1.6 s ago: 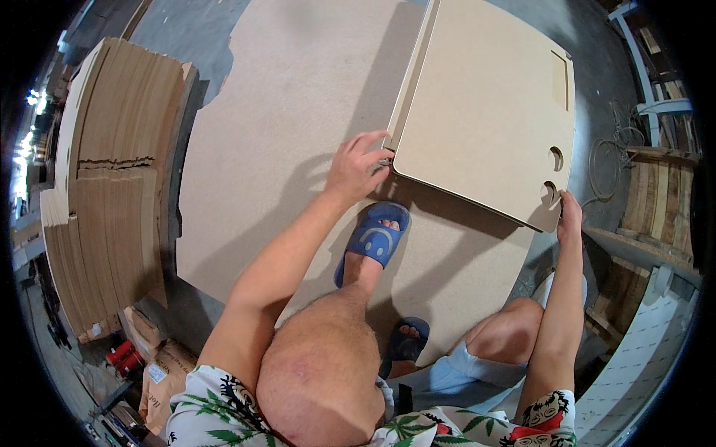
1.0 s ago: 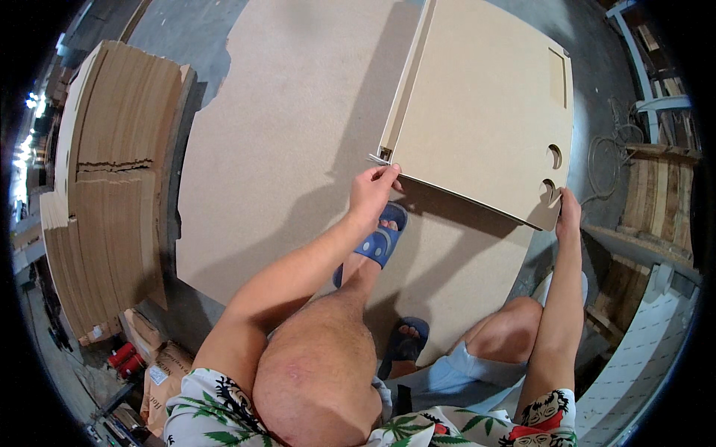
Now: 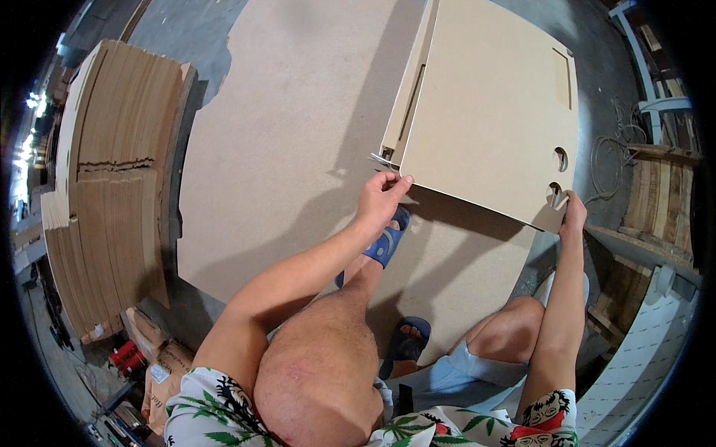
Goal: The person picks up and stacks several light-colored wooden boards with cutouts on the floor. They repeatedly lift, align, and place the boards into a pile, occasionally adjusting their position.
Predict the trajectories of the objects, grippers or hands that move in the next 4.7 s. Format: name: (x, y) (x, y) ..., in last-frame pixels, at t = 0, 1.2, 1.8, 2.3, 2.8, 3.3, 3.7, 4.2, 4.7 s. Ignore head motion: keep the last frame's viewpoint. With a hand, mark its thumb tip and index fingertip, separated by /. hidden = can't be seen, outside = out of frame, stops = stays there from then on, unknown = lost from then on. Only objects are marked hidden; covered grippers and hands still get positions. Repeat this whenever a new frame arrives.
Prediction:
white-edged wooden board with cutouts: (494, 114) (492, 112) (477, 140) (475, 134) (473, 138) (473, 139) (474, 133) (477, 132) (488, 109)
left hand: (409, 178)/(406, 183) (392, 166)/(390, 174) (387, 158)/(385, 164) (387, 158)/(384, 162) (388, 161)/(384, 163) (389, 161)/(386, 165) (387, 162)/(385, 165) (388, 166)/(387, 169) (391, 167)/(389, 172)
right hand: (568, 191)/(562, 191) (558, 189)/(552, 187) (554, 189)/(544, 190) (561, 181)/(546, 177) (562, 179)/(549, 177) (563, 180)/(549, 178) (558, 183)/(546, 183) (559, 187)/(548, 190) (563, 181)/(553, 182)

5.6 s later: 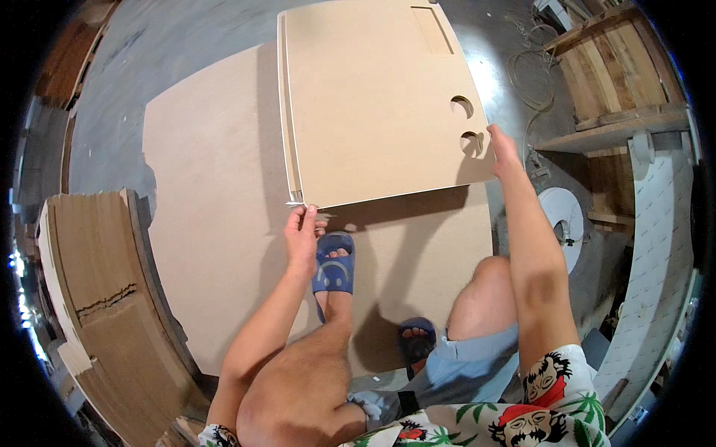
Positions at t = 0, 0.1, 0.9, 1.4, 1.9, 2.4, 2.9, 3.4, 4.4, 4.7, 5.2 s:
white-edged wooden board with cutouts: (383, 101) (381, 102) (380, 80) (380, 80) (380, 80) (380, 80) (380, 80) (380, 80) (380, 80) (380, 80) hidden
plain wooden board with cutouts: hidden hidden (78, 391) (78, 391) (78, 391) (78, 391) (78, 391) (78, 391) (96, 415) (114, 426) outside
left hand: (311, 208)/(314, 210) (314, 212)/(315, 210) (289, 282)/(294, 291) (306, 420)/(304, 399) outside/(326, 412) (351, 440)/(333, 424) (336, 433)/(339, 418) (197, 442)/(213, 446) (118, 427)/(129, 441) (138, 440)/outside outside
right hand: (487, 123)/(480, 131) (487, 125)/(483, 132) (467, 260)/(468, 253) (418, 445)/(428, 421) (418, 424)/(419, 404) (488, 410)/(479, 394) (379, 355)/(397, 321) (107, 346)/(108, 327) (87, 368)/(85, 355) (103, 383)/(102, 368) (111, 397)/(134, 401)

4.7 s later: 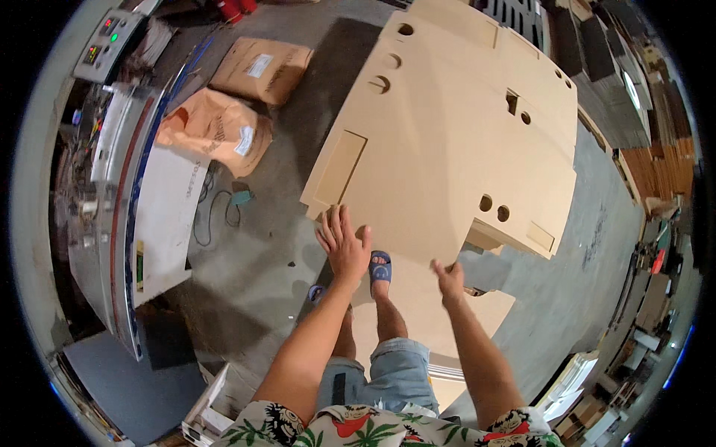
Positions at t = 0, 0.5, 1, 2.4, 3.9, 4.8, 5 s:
plain wooden board with cutouts: (401, 162) (340, 241) (198, 277) (204, 195) (126, 244) (146, 245) (144, 233)
left hand: (373, 230)/(343, 209) (276, 300)/(290, 307) (186, 347)/(206, 348) (125, 305)/(120, 304) (113, 272)/(104, 274) (114, 276)/(105, 279) (113, 266)/(104, 268)
right hand: (436, 262)/(442, 261) (423, 293)/(403, 287) (358, 252)/(342, 248) (260, 165)/(259, 173) (192, 179)/(215, 179) (230, 164)/(245, 152) (229, 160)/(242, 145)

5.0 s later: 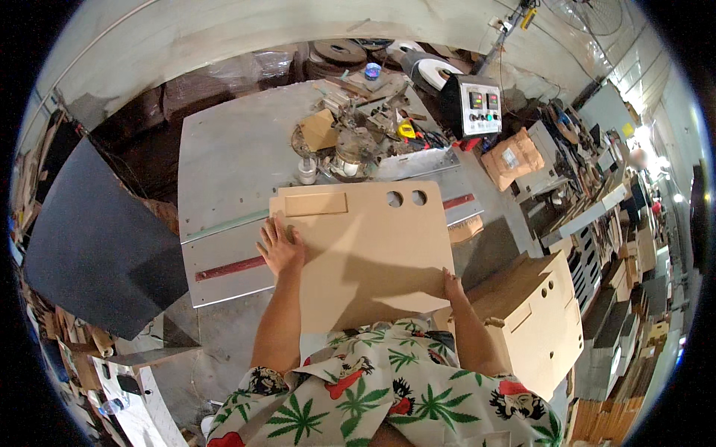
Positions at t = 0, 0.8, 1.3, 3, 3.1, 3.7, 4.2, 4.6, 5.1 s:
plain wooden board with cutouts: (361, 255) (381, 260) (385, 260) (368, 249) (366, 249) (335, 255) (324, 254) (311, 251) (293, 252)
left hand: (294, 231)/(275, 215) (323, 246)/(300, 223) (332, 242)/(309, 218) (300, 209)/(288, 191) (298, 203)/(287, 185) (278, 201)/(271, 188) (286, 200)/(278, 190) (266, 200)/(259, 189) (245, 202)/(235, 190)
right hand: (440, 275)/(442, 270) (459, 286)/(455, 292) (478, 295)/(468, 290) (453, 288)/(445, 286) (452, 288)/(445, 286) (425, 307)/(415, 304) (407, 314)/(419, 313) (384, 338)/(389, 291) (363, 338)/(362, 307)

